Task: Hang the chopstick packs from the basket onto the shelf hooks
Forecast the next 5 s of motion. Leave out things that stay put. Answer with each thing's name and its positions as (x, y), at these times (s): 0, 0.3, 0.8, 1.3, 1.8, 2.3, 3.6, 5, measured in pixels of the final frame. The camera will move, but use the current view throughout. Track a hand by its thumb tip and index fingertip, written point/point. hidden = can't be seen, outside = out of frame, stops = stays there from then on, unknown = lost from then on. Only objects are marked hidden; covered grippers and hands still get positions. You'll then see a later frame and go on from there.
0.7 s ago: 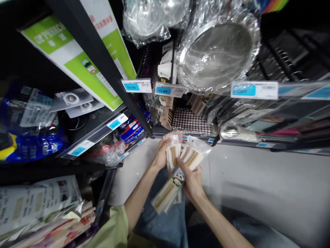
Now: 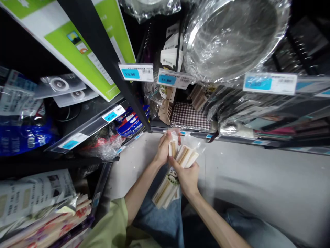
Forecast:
bunch of panda-label chopstick packs: (174, 175) (175, 176) (174, 175) (174, 175) (181, 172) (179, 171) (225, 137) (228, 119)
left hand: (169, 130)/(179, 131) (169, 131)/(173, 133) (164, 132)/(176, 132) (185, 142)/(183, 134) (198, 146)/(200, 145) (197, 144)/(196, 127) (244, 100)/(236, 92) (255, 77)/(237, 66)
right hand: (170, 158)/(175, 155) (173, 158)/(178, 160) (171, 157)/(176, 157) (170, 160)/(176, 158) (175, 160)/(183, 157) (173, 160)/(180, 155) (216, 126)/(218, 125) (233, 105)/(234, 102)

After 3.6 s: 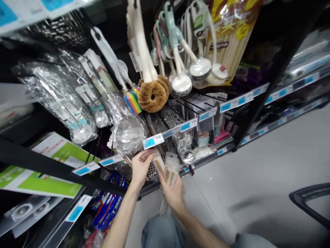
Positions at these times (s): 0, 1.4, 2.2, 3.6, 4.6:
bunch of panda-label chopstick packs: (168, 179) (164, 164) (167, 165) (177, 186) (139, 219)
left hand: (155, 155)/(152, 151) (155, 140)/(148, 137) (156, 137)/(147, 133) (159, 147)/(157, 143) (146, 213)/(146, 194)
right hand: (161, 173)/(167, 169) (160, 155)/(162, 151) (161, 154)/(164, 150) (169, 165)/(169, 162) (133, 247)/(131, 216)

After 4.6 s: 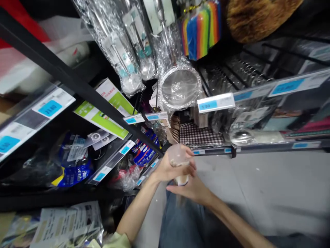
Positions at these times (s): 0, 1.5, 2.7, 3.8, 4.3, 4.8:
bunch of panda-label chopstick packs: (180, 172) (195, 165) (197, 159) (210, 160) (217, 147) (224, 147)
left hand: (194, 172)/(193, 155) (184, 142)/(190, 138) (196, 130)/(199, 131) (227, 145)/(222, 143) (224, 126)/(216, 129) (222, 114)/(214, 111)
right hand: (170, 188)/(169, 166) (200, 143)/(196, 138) (204, 129)/(205, 127) (235, 121)/(227, 123) (236, 118)/(233, 117) (215, 123)/(216, 122)

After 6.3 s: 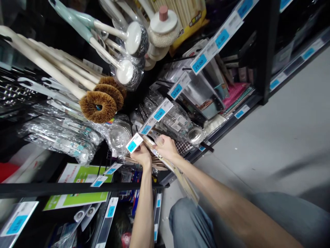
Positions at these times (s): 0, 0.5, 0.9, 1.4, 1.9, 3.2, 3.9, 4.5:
bunch of panda-label chopstick packs: (171, 165) (172, 156) (165, 158) (165, 161) (163, 161) (184, 147) (195, 155) (157, 156)
left hand: (141, 140)/(138, 141) (144, 139)/(143, 136) (149, 149)/(147, 147) (140, 144)/(138, 144) (138, 143)/(138, 145) unknown
right hand: (153, 146)/(157, 144) (160, 148)/(160, 143) (151, 154)/(154, 148) (147, 145)/(153, 145) (145, 142)/(149, 142) (186, 119)/(186, 118) (187, 131)/(188, 131) (150, 159)/(151, 149)

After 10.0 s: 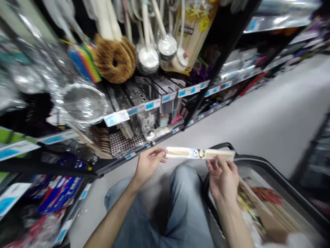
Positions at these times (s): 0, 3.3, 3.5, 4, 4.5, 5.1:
white packet with red logo: hidden hidden (244, 227) (240, 190) stops
left hand: (165, 153)/(165, 153) (150, 192)/(148, 190) (150, 192)/(148, 191) (150, 192)/(148, 192) (146, 193)/(145, 195) (154, 199)/(153, 194)

